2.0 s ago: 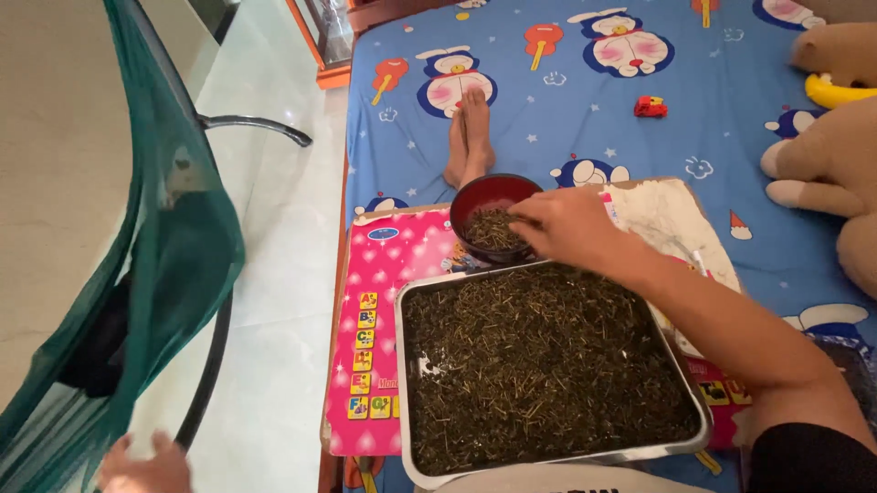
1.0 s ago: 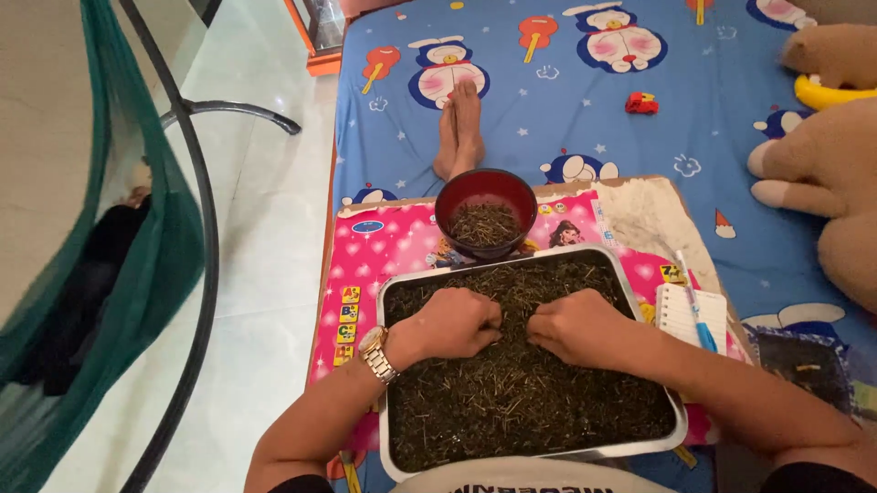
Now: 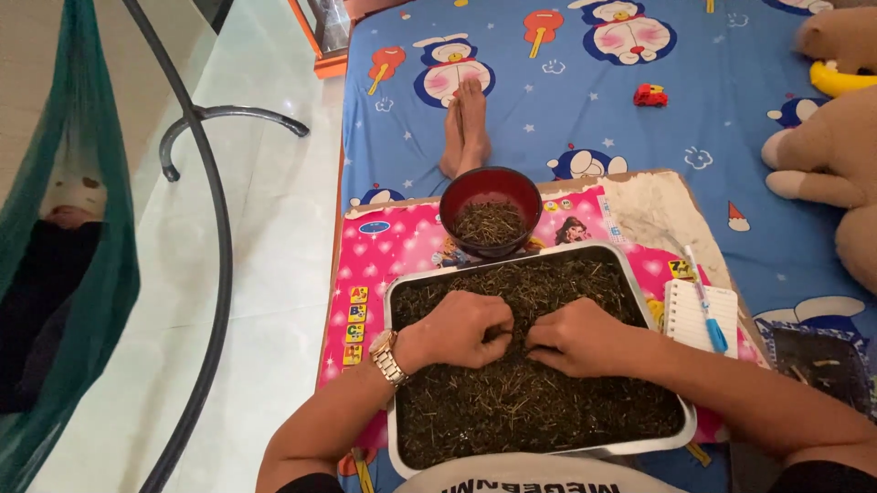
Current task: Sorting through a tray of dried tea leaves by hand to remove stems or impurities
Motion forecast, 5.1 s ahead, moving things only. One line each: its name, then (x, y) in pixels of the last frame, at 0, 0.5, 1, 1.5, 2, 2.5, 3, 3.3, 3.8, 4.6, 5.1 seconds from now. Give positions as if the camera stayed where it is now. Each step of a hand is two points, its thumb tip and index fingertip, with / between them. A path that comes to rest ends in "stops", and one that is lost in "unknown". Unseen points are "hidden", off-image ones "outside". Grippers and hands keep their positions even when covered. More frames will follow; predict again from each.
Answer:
left hand: (509, 340)/(506, 334) (508, 316)/(507, 316) (494, 209)/(489, 204) (501, 335)/(501, 320) (494, 333)/(495, 327) (487, 326)/(491, 325) (468, 267)/(480, 259) (480, 215)/(487, 205) (499, 355)/(498, 345) (512, 345)/(508, 343) (523, 332)/(522, 332)
right hand: (531, 353)/(529, 349) (523, 354)/(533, 348) (529, 336)/(529, 339) (507, 228)/(495, 209) (544, 353)/(554, 335) (551, 348)/(553, 338) (566, 357)/(567, 340) (568, 351)/(565, 341) (549, 350)/(549, 351) (531, 338)/(528, 329) (530, 331)/(527, 327)

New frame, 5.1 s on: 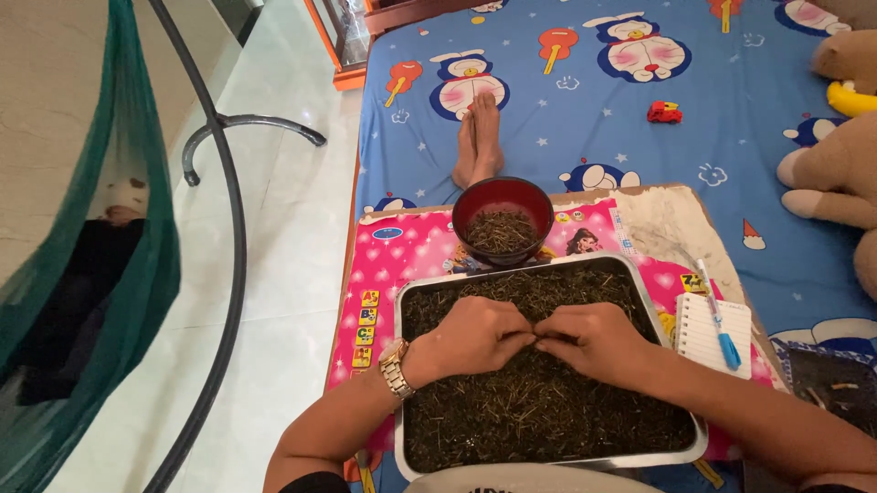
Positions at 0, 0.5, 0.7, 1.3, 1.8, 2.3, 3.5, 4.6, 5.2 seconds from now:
left hand: (532, 338)/(531, 338) (492, 251)/(493, 250) (479, 225)/(477, 227) (498, 347)/(493, 328) (503, 346)/(498, 343) (509, 351)/(505, 345) (495, 239)/(497, 236) (507, 351)/(501, 340) (512, 346)/(507, 341)
right hand: (540, 338)/(537, 333) (539, 332)/(539, 331) (540, 331)/(538, 328) (511, 241)/(507, 222) (558, 355)/(556, 343) (550, 347)/(550, 348) (543, 348)/(547, 350) (550, 354)/(559, 338) (558, 352)/(559, 341)

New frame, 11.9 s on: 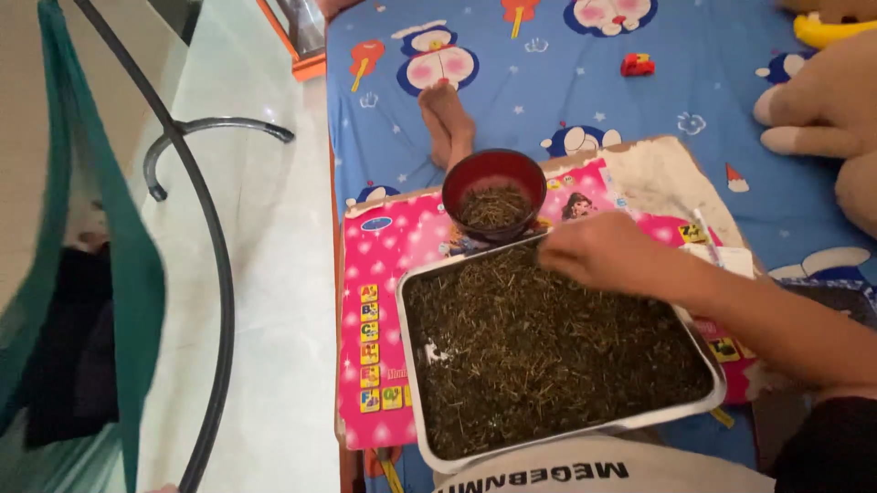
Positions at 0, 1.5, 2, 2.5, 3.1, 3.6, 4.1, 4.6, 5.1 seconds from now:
green mesh hammock: hidden hidden (62, 306) (180, 273) (155, 294) stops
right hand: (546, 264)/(552, 261) (514, 211)/(523, 212) (550, 299)/(545, 278) (781, 178)/(738, 125) (770, 144)/(756, 123) (771, 199)/(782, 173) (739, 298)/(716, 283) (554, 349)/(557, 343) (558, 341)/(557, 340)

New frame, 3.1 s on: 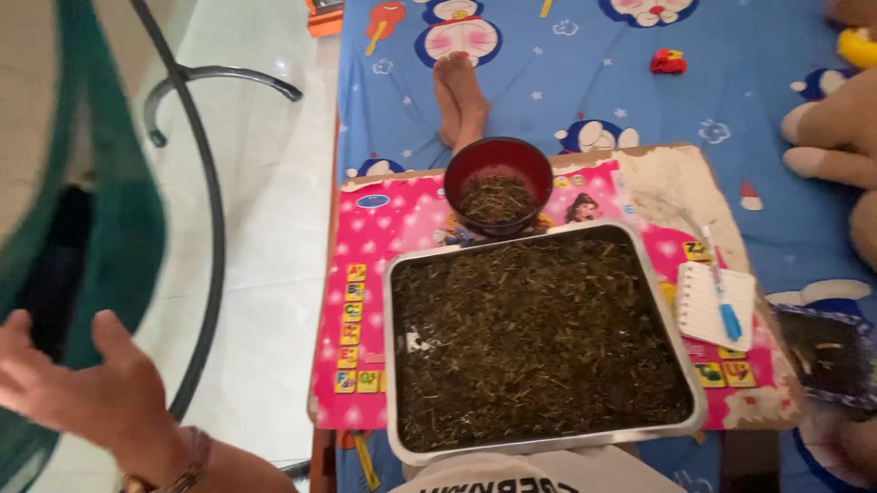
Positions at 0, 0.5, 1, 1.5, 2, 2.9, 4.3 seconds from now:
left hand: (99, 312)/(32, 326) (113, 348)/(110, 395) (473, 325)/(478, 308) (496, 338)/(497, 330) (496, 333)/(495, 331) (478, 326)/(479, 314) (484, 378)/(479, 297)
right hand: (812, 150)/(800, 125) (801, 211)/(819, 185) (747, 312)/(725, 293) (548, 341)/(551, 336) (553, 336)/(552, 334) (557, 334)/(560, 326) (565, 356)/(555, 300)

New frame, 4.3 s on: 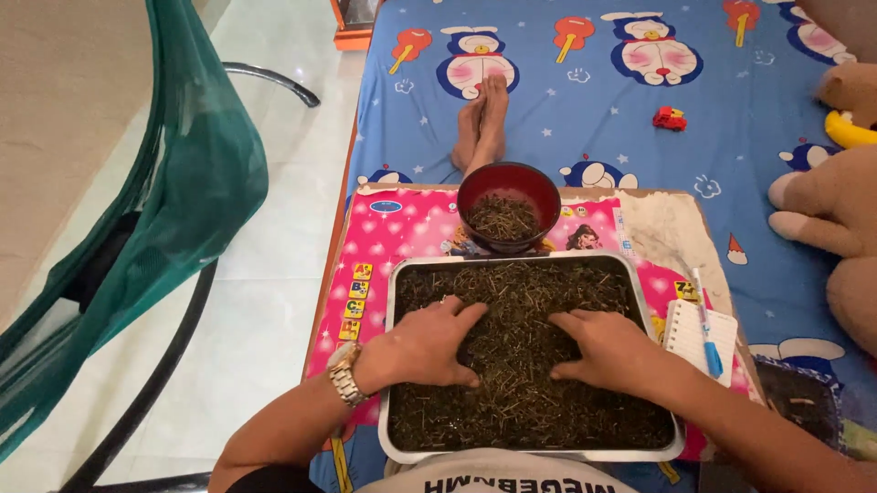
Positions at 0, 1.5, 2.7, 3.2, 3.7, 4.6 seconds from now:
left hand: (479, 381)/(482, 306) (507, 206)/(509, 199) (497, 268)/(493, 265) (501, 314)/(506, 298) (484, 345)/(491, 341) (512, 217)/(520, 196)
right hand: (556, 373)/(552, 320) (540, 332)/(540, 326) (545, 360)/(546, 347) (542, 367)/(543, 356) (545, 323)/(545, 321) (545, 357)/(545, 337)

